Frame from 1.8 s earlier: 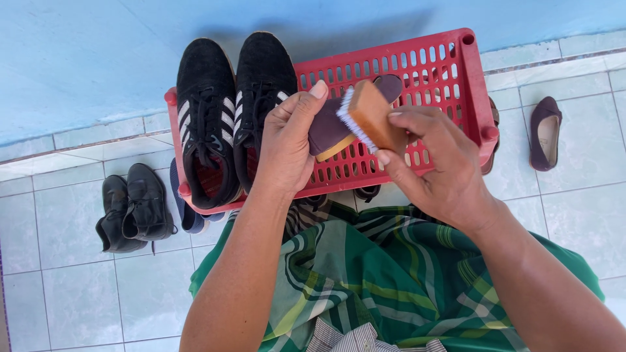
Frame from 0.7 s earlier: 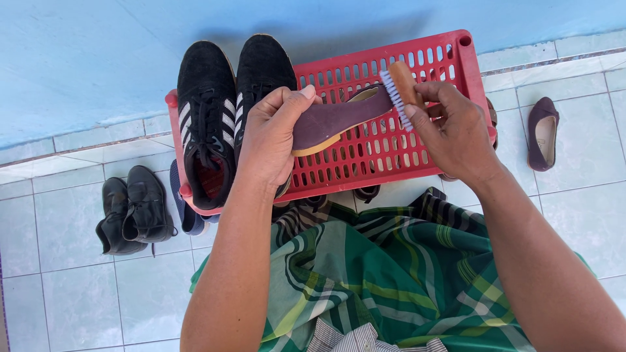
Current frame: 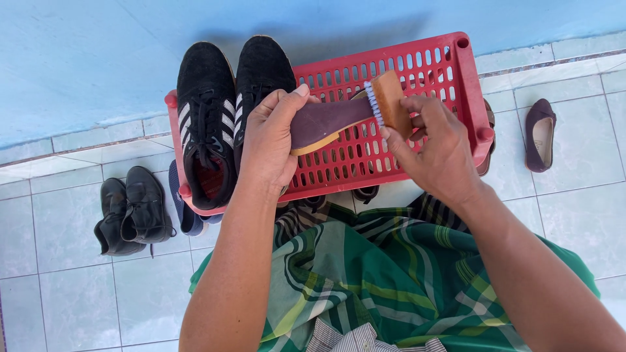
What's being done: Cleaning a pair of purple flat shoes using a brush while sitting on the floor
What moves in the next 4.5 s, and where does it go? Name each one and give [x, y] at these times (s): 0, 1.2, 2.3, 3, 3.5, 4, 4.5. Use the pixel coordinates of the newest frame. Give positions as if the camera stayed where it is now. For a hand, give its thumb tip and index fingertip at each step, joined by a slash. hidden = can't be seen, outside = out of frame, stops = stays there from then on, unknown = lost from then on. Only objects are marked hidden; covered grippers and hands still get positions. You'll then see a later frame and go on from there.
purple flat shoe: [345, 113] [345, 113] [378, 118] [375, 119] [372, 88] [364, 98] [374, 102]
wooden shoe brush: [388, 105] [397, 99] [414, 96] [418, 85] [430, 68] [394, 88] [433, 81]
left hand: [307, 87]/[303, 106] [311, 87]/[306, 103] [374, 174]/[362, 166] [346, 135]/[339, 129] [355, 113]/[339, 101] [341, 129]/[329, 112] [347, 131]/[333, 121]
right hand: [385, 129]/[405, 103] [398, 122]/[412, 95] [417, 124]/[427, 92] [422, 105]/[432, 79] [429, 89]/[446, 64] [398, 113]/[408, 85] [436, 92]/[448, 80]

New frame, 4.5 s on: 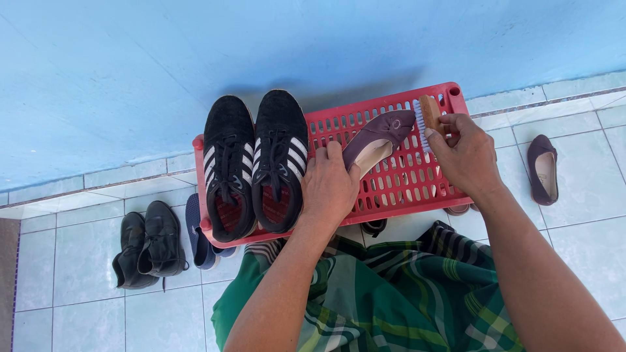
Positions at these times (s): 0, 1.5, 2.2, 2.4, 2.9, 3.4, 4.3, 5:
purple flat shoe: [376, 142] [379, 131] [384, 126] [385, 127] [380, 140] [375, 139] [382, 127] [377, 128]
wooden shoe brush: [428, 122] [426, 118] [439, 107] [420, 115] [404, 129] [402, 129] [441, 115] [443, 110]
left hand: [352, 167]/[340, 158] [372, 164]/[341, 135] [374, 161]/[346, 121] [378, 159]/[349, 118] [389, 169]/[343, 120] [384, 164]/[341, 121] [372, 161]/[337, 120] [355, 160]/[325, 119]
right hand: [431, 132]/[441, 122] [431, 136]/[440, 114] [437, 128]/[453, 107] [425, 134]/[436, 113] [413, 153]/[418, 129] [410, 154]/[418, 128] [441, 124]/[454, 114] [442, 122]/[457, 107]

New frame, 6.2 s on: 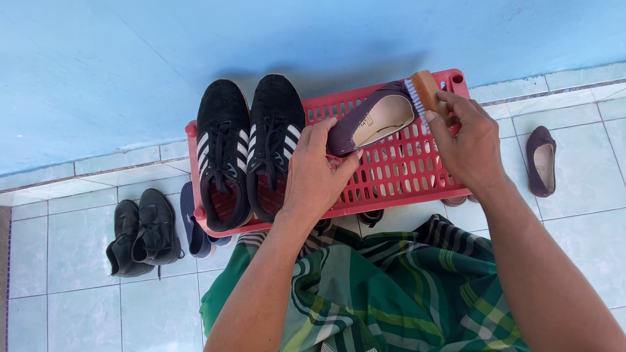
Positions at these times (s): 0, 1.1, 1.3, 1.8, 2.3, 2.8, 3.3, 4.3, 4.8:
purple flat shoe: [377, 117] [378, 116] [376, 116] [373, 108] [372, 111] [374, 108] [388, 102] [386, 112] [388, 119]
wooden shoe brush: [425, 99] [445, 101] [435, 95] [382, 131] [416, 97] [399, 121] [376, 153] [424, 115] [422, 131]
left hand: [358, 149]/[334, 117] [355, 147]/[338, 140] [349, 138]/[336, 129] [339, 135]/[342, 125] [336, 141]/[346, 133] [337, 125]/[366, 127] [334, 117]/[381, 129] [378, 164]/[379, 152] [381, 184]/[385, 175]
right hand: [432, 112]/[440, 94] [441, 115]/[462, 98] [431, 116]/[450, 93] [385, 156]/[395, 126] [417, 117]/[429, 92] [402, 143]/[415, 114] [383, 177]/[387, 148] [426, 127]/[437, 105] [424, 145]/[437, 117]

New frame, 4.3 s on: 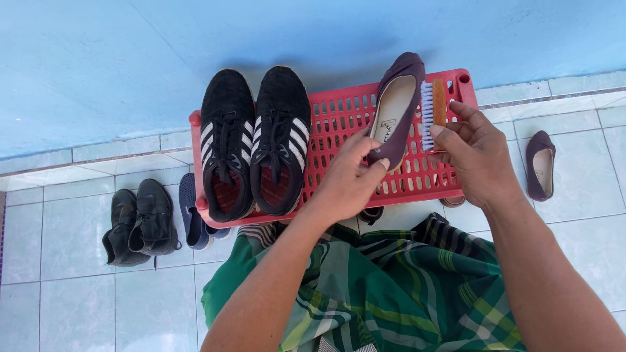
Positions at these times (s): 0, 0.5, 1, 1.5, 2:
purple flat shoe: [396, 110] [396, 118] [406, 121] [402, 108] [430, 78]
wooden shoe brush: [433, 114] [430, 131] [423, 120] [462, 113] hidden
left hand: [386, 161]/[387, 150] [387, 182]/[391, 173] [399, 195]/[405, 181] [387, 162]/[381, 161] [412, 162]/[414, 140]
right hand: [435, 127]/[446, 106] [431, 145]/[445, 117] [414, 131]/[433, 111] [465, 116]/[486, 112] [417, 139]/[414, 141]

